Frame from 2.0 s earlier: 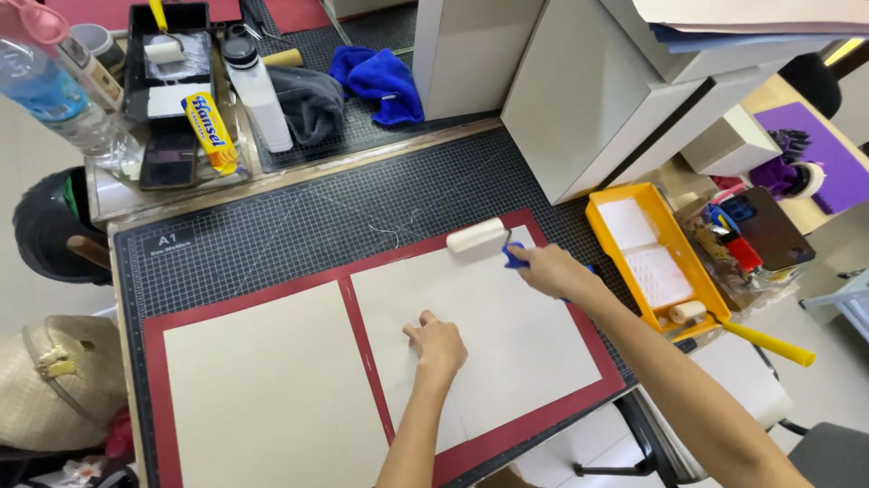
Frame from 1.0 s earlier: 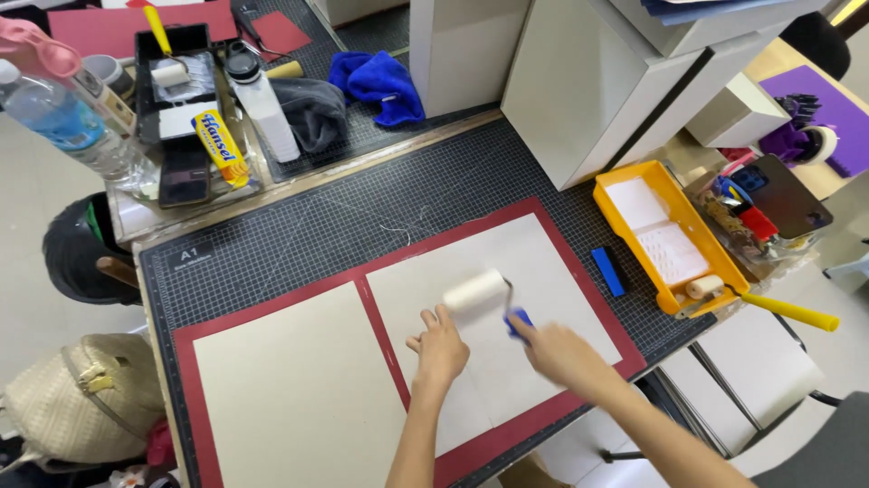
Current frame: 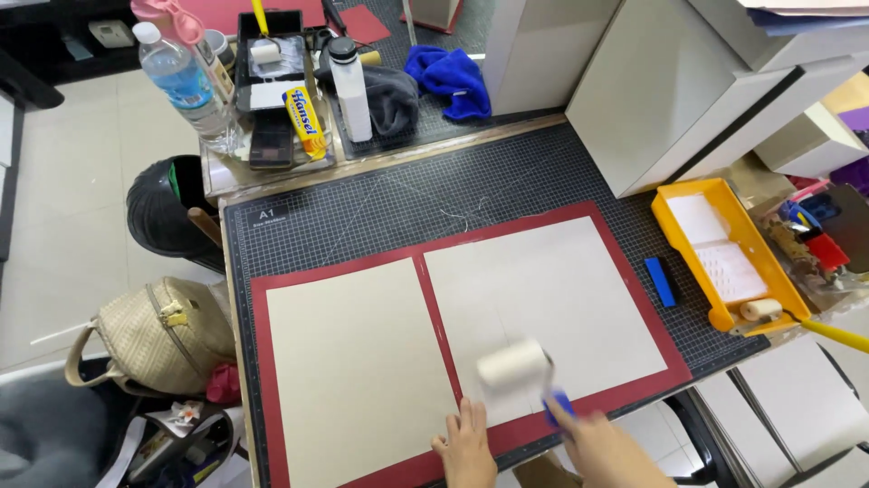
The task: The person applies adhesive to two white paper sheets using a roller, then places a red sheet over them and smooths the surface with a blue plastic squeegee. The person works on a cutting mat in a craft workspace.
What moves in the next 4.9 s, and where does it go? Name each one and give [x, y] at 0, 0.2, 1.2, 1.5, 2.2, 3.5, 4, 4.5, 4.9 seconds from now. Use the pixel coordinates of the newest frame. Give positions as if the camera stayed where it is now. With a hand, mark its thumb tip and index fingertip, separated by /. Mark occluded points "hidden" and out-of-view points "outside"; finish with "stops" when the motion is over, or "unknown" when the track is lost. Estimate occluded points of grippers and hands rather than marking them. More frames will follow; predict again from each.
glue roller with blue handle: [538, 377] [478, 267] [496, 350] [522, 443] [778, 313] [743, 277] stops
narrow white spine board: [475, 333] [475, 333] [475, 333] [475, 333] [475, 333] [514, 333] [520, 342] [485, 332] [472, 334]
left hand: [473, 449]/[480, 406] [474, 444]/[482, 406] [427, 408]/[438, 365] [430, 358]/[448, 335] [454, 389]/[442, 343] [486, 349]/[488, 349] [424, 314]/[429, 297] [416, 296]/[415, 266] [416, 293]/[416, 264]
right hand: [558, 433]/[544, 393] [498, 308]/[483, 284] [514, 439]/[500, 384] [545, 472]/[562, 483] [743, 320]/[751, 290] [594, 334]/[559, 355] [574, 361]/[509, 378] [483, 415]/[507, 369] [465, 402]/[491, 362]

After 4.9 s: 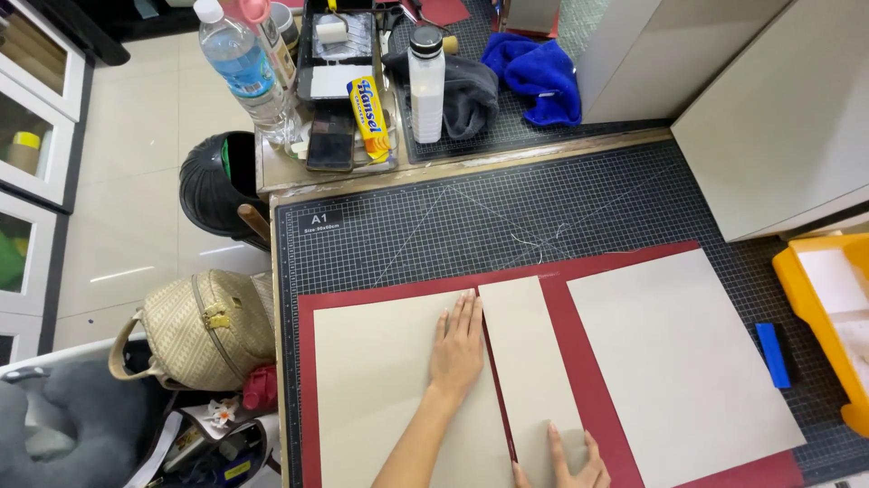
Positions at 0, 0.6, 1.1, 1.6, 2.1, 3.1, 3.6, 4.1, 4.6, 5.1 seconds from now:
right hand: [516, 464]/[552, 426] [511, 468]/[549, 429] [511, 467]/[549, 429] [510, 465]/[549, 428] [511, 465]/[549, 428] outside/[542, 446] outside/[544, 455] outside/[543, 453] outside/[543, 458] outside/[538, 464]

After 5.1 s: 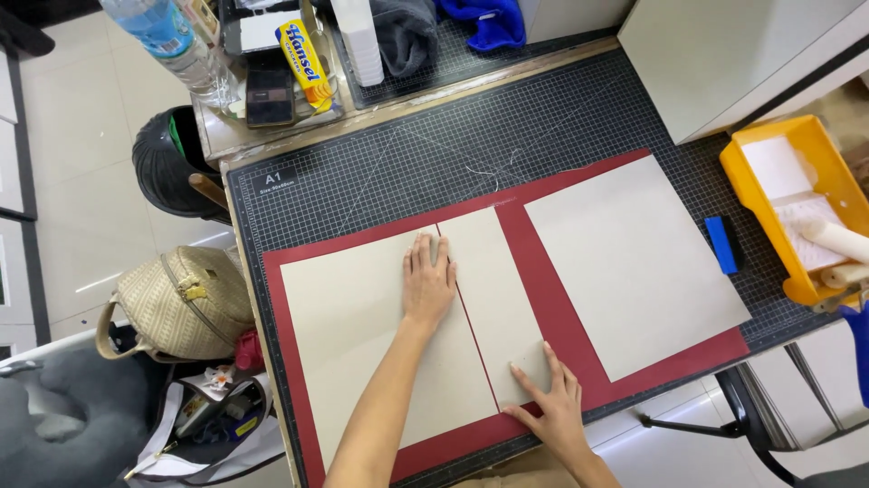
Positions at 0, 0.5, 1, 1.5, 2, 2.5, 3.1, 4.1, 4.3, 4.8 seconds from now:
large white cover board: [634, 264] [634, 264] [634, 264] [634, 264] [634, 264] [634, 264] [634, 264] [707, 245] [741, 240] [614, 276]
large white cover board: [383, 342] [383, 342] [383, 342] [393, 334] [417, 334] [453, 333] [387, 344] stops
large red sheet: [502, 304] [502, 304] [502, 304] [510, 304] [549, 308] [548, 311] [504, 308] stops
left hand: [453, 263]/[443, 237] [454, 264]/[443, 237] [394, 318]/[358, 294] [338, 406]/[301, 360] [521, 360]/[486, 289] [447, 378]/[407, 304] [533, 343]/[533, 311] [588, 280]/[595, 262] [592, 286]/[597, 261] [540, 283]/[528, 270]
right hand: [504, 408]/[510, 369] [506, 407]/[511, 369] [515, 390]/[506, 357] [477, 307]/[455, 267] [480, 300]/[465, 274] [474, 309]/[457, 271] [669, 284]/[658, 267] [798, 233]/[778, 199] [830, 211]/[823, 204] [679, 238]/[685, 252]

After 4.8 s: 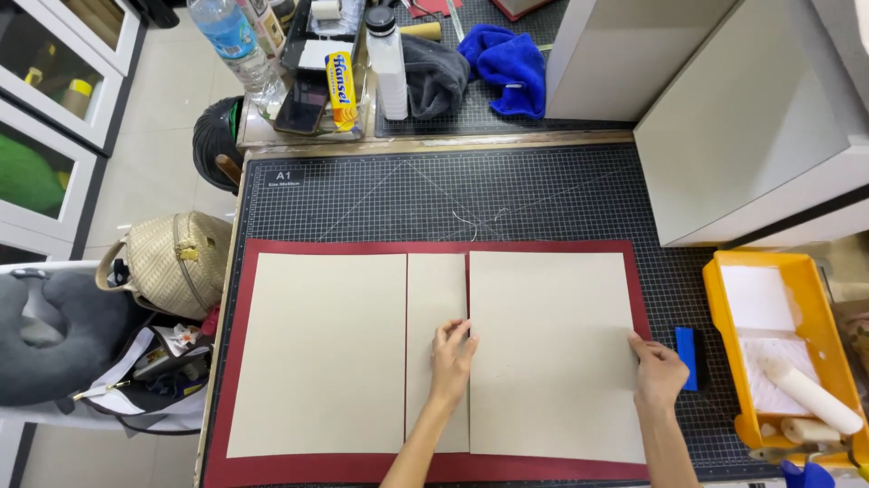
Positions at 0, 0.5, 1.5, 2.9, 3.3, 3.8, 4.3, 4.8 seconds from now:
left hand: [475, 337]/[473, 322] [482, 346]/[472, 324] [480, 351]/[472, 325] [485, 440]/[470, 369] [488, 451]/[472, 387] [487, 450]/[473, 388] [486, 449]/[473, 388] [473, 412]/[468, 371]
right hand: [632, 336]/[634, 352] [627, 328]/[632, 341] [622, 329]/[632, 340] [622, 330]/[628, 342] [624, 329]/[630, 342] [623, 328]/[629, 342] [622, 329]/[628, 343] [606, 322]/[614, 318]

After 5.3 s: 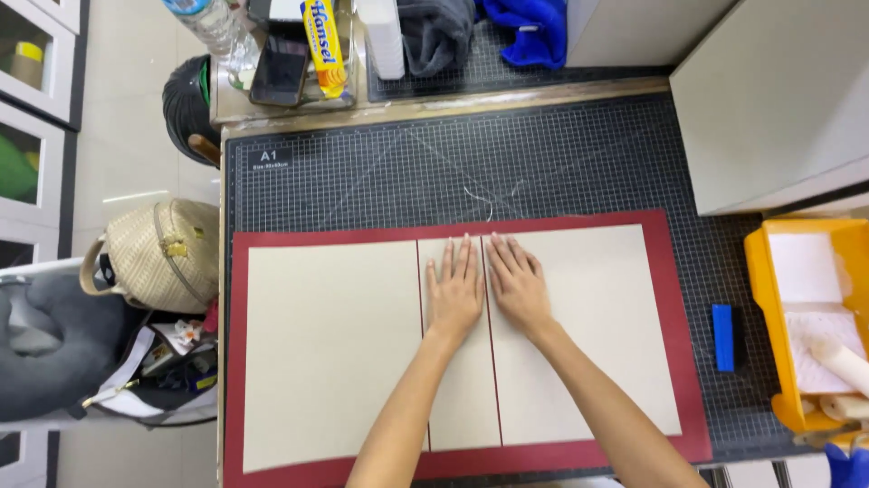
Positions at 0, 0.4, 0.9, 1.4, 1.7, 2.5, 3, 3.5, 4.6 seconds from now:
blue cloth: [530, 30] [530, 30] [530, 30] [530, 30] [530, 30] [530, 30] [530, 30] outside [564, 192]
left hand: [482, 277]/[476, 246] [481, 276]/[477, 242] [484, 279]/[479, 244] [488, 281]/[484, 245] [490, 304]/[485, 267] [464, 426]/[461, 383] [499, 299]/[488, 258] [489, 278]/[484, 256] [500, 295]/[488, 252]
right hand: [491, 270]/[485, 245] [491, 272]/[483, 246] [496, 319]/[489, 292] [500, 431]/[498, 390] [497, 445]/[499, 402] [500, 438]/[500, 403] [514, 249]/[514, 227] [531, 97]/[526, 96] [523, 246]/[509, 247]

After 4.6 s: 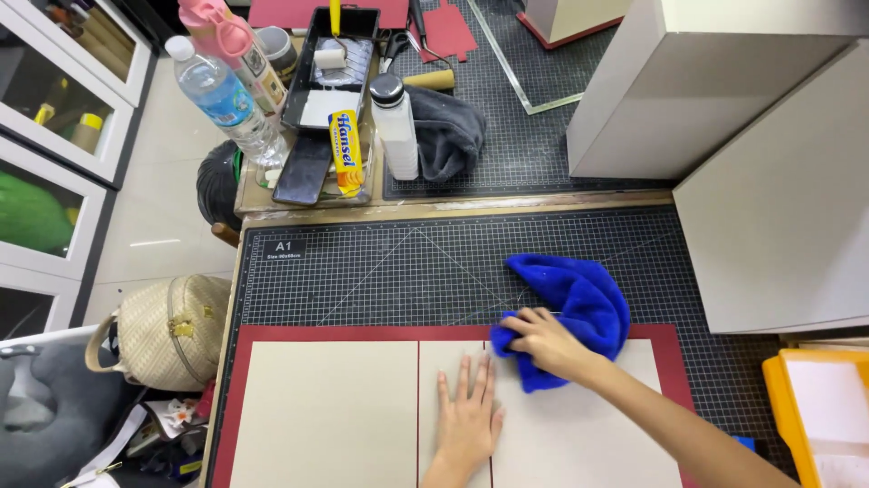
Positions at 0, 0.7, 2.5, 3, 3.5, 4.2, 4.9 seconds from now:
narrow white spine board: [448, 407] [448, 407] outside outside hidden hidden hidden
large white cover board: [584, 423] [584, 423] outside outside hidden hidden hidden
large white cover board: [329, 418] [329, 418] outside outside hidden hidden hidden
large red sheet: [455, 411] [455, 411] outside outside [451, 470] [455, 422] [455, 422]
blue cloth: [570, 314] [645, 251] [688, 244] stops
blue plastic squeegee: [745, 445] hidden hidden hidden hidden [761, 476] [427, 487]
left hand: [504, 408]/[493, 363] [502, 407]/[493, 364] outside outside [183, 355]/[195, 332] [406, 413]/[400, 376] [388, 407]/[376, 376]
right hand: [530, 352]/[516, 351] [561, 288]/[543, 283] outside outside [609, 340]/[598, 326] [743, 470]/[781, 474] [433, 487]/[426, 457]

